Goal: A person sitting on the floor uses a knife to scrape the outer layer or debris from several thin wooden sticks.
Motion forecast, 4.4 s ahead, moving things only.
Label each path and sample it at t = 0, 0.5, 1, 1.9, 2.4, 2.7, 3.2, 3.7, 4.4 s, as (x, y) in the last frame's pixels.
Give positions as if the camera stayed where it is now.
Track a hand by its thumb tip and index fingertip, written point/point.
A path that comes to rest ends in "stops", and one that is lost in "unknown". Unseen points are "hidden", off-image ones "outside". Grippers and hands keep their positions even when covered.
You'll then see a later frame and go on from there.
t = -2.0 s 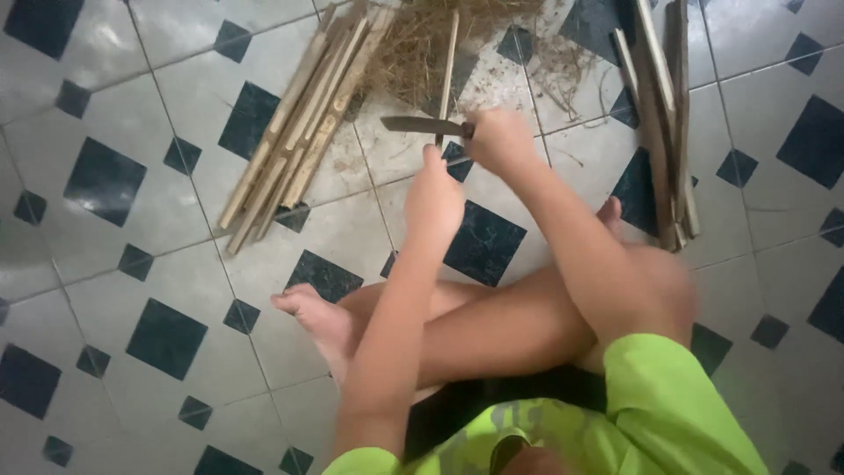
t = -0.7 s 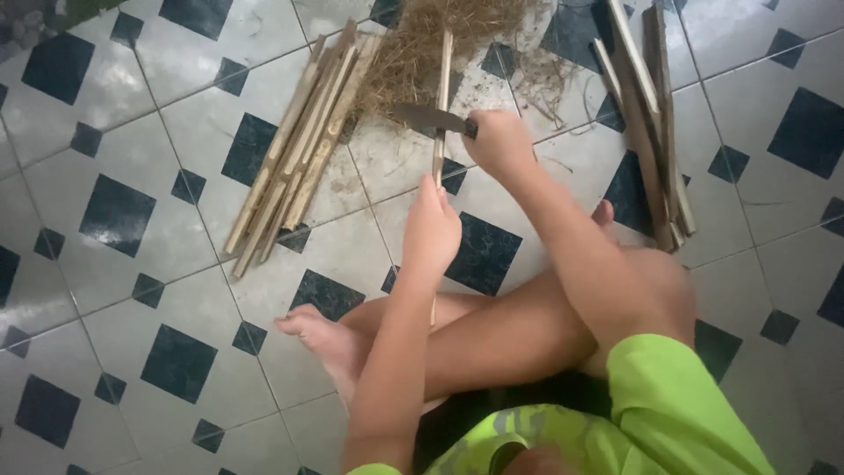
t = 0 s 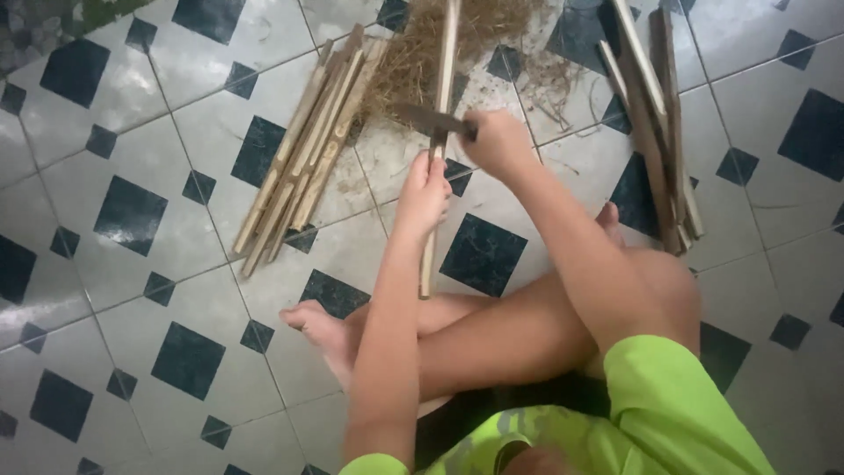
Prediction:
dark-bladed knife: (439, 121) (442, 122) (425, 146) (446, 120) (434, 142) (427, 146) (427, 146) (429, 126) (467, 103)
thin split bamboo stick: (437, 148) (437, 153) (437, 155) (446, 175) (438, 176) (434, 175) (437, 175) (436, 177) (447, 203)
left hand: (434, 159)/(447, 169) (432, 157)/(447, 170) (433, 161)/(448, 169) (442, 173)/(457, 180) (438, 175)/(449, 181) (433, 175)/(445, 181) (437, 173)/(449, 178) (440, 179)/(450, 184) (450, 201)/(462, 205)
right hand: (468, 138)/(468, 130) (477, 138)/(474, 135) (468, 153)/(467, 145) (485, 133)/(481, 129) (475, 145)/(466, 136) (476, 142)/(470, 134) (472, 145)/(469, 136) (480, 136)/(473, 128) (496, 120)/(493, 115)

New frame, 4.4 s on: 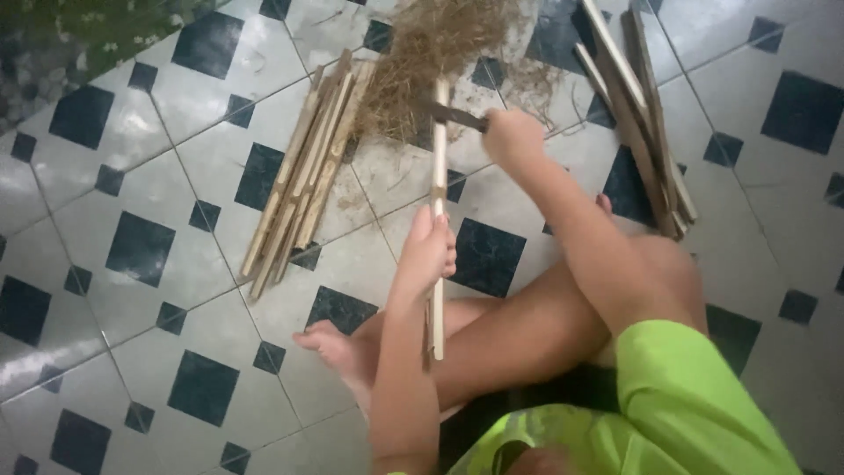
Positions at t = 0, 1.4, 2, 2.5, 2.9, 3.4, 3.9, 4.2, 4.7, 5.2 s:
dark-bladed knife: (455, 115) (466, 93) (440, 81) (403, 145) (415, 128) (413, 142) (419, 149) (424, 161) (424, 161) (435, 150)
thin split bamboo stick: (439, 211) (414, 187) (426, 159) (418, 163) (416, 164) (416, 166) (427, 179) (435, 183) (441, 190) (445, 201)
left hand: (442, 209)/(453, 213) (401, 175)/(427, 181) (408, 161)/(445, 172) (410, 169)/(430, 180) (411, 168)/(424, 181) (412, 160)/(421, 177) (436, 186)/(434, 189) (447, 191)/(431, 185) (445, 197)/(447, 192) (455, 211)/(463, 208)
right hand: (484, 129)/(481, 125) (481, 125)/(490, 121) (463, 119)/(464, 102) (448, 152)/(450, 135) (454, 155)/(456, 140) (450, 154)/(456, 151) (452, 163)/(452, 160) (459, 169)/(459, 165) (466, 167)/(465, 166) (481, 151)/(480, 145)

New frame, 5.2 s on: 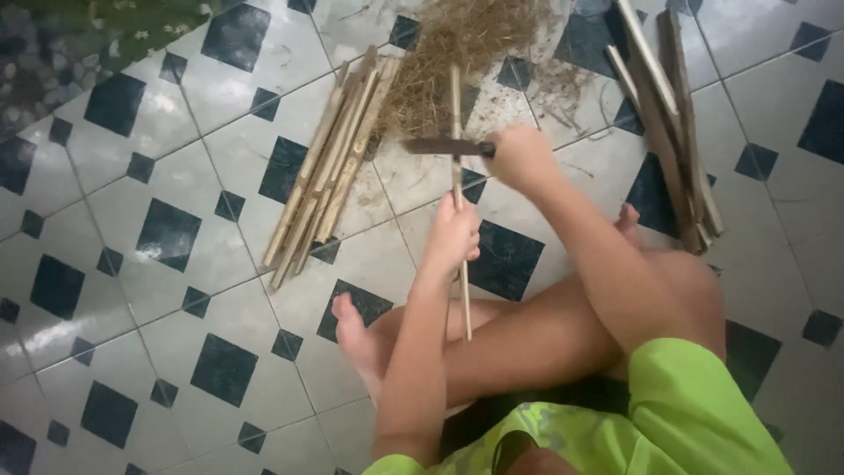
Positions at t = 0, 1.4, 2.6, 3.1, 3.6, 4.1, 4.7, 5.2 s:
dark-bladed knife: (451, 146) (455, 95) (461, 88) (434, 119) (472, 77) (475, 70) (464, 90) (442, 109)
thin split bamboo stick: (459, 198) (445, 166) (434, 171) (432, 169) (438, 178) (426, 166) (431, 161) (439, 159)
left hand: (469, 208)/(477, 204) (448, 179)/(458, 184) (436, 176)/(437, 195) (432, 175)/(436, 194) (440, 178)/(443, 191) (416, 163)/(438, 187) (445, 167)/(436, 178) (443, 182)/(440, 183)
right hand: (497, 147)/(497, 142) (486, 110)/(489, 107) (481, 111)/(500, 115) (472, 122)/(480, 120) (490, 105)/(504, 104) (497, 93)/(506, 103) (487, 107)/(485, 112) (478, 114)/(487, 120)

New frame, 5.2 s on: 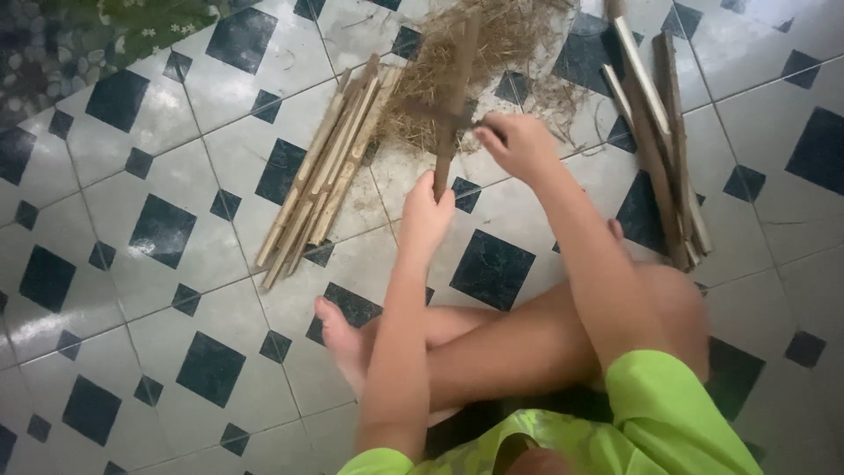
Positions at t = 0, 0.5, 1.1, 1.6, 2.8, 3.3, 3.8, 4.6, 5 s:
dark-bladed knife: (448, 117) (504, 61) (473, 85) (448, 117) (439, 136) (426, 156) (442, 128) (431, 151) (487, 78)
left hand: (446, 189)/(443, 190) (450, 196)/(444, 187) (433, 193)/(423, 176) (431, 195)/(425, 182) (439, 187)/(431, 177) stops
right hand: (483, 124)/(491, 130) (528, 91)/(533, 99) (490, 116)/(501, 126) (476, 128)/(489, 139) (467, 142)/(475, 145) (458, 157)/(470, 157) (472, 133)/(482, 137) (459, 153)/(468, 152) (502, 110)/(514, 127)

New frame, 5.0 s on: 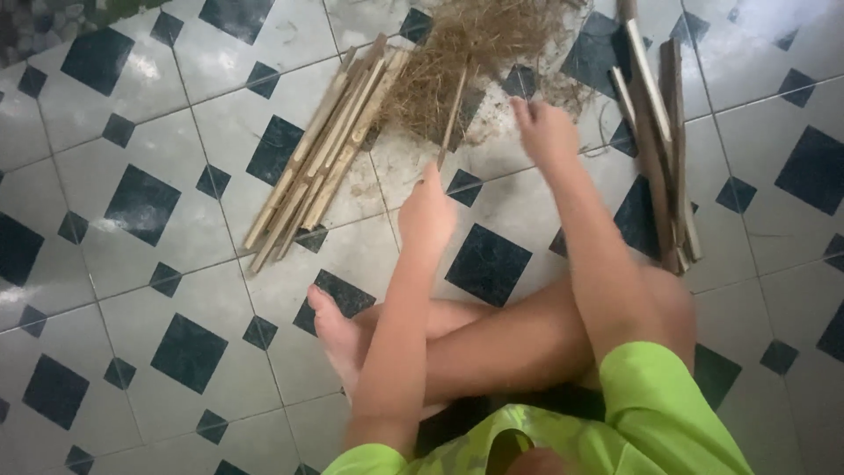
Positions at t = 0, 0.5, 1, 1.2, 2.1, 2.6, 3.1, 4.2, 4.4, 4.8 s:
dark-bladed knife: (498, 77) (456, 130) (507, 88) (529, 92) (484, 107) (468, 122) (540, 72) (507, 96) (501, 102) (459, 130)
thin split bamboo stick: (438, 172) (443, 167) (448, 175) (451, 174) (454, 169) (465, 172) (452, 149) (451, 171) (459, 166) (434, 158)
left hand: (437, 190)/(431, 168) (441, 181)/(437, 174) (443, 186)/(445, 183) (446, 184)/(446, 179) (464, 180)/(463, 183) (469, 182)/(470, 182) (456, 168)/(465, 176) (447, 170)/(454, 196) (444, 167)/(458, 196) (427, 157)/(434, 174)
right hand: (510, 110)/(520, 128) (493, 133)/(500, 140) (507, 113)/(521, 122) (526, 118)/(535, 114) (505, 141)/(509, 136) (508, 137)/(509, 131) (538, 113)/(546, 106) (522, 134)/(530, 124) (523, 128)/(528, 119) (497, 149)/(498, 140)

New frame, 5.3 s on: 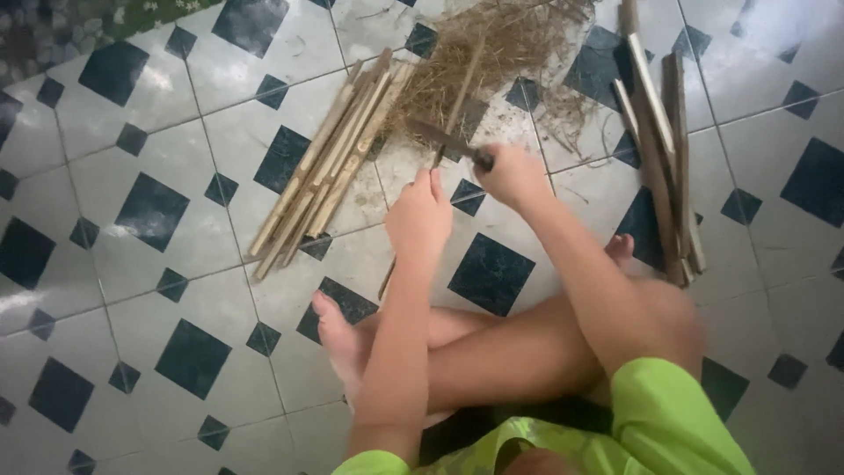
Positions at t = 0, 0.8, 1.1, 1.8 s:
dark-bladed knife: (450, 142) (479, 123) (456, 143) (466, 131)
right hand: (486, 161)/(486, 156) (501, 148)/(507, 141) (493, 164)/(494, 158) (499, 156)/(497, 148)

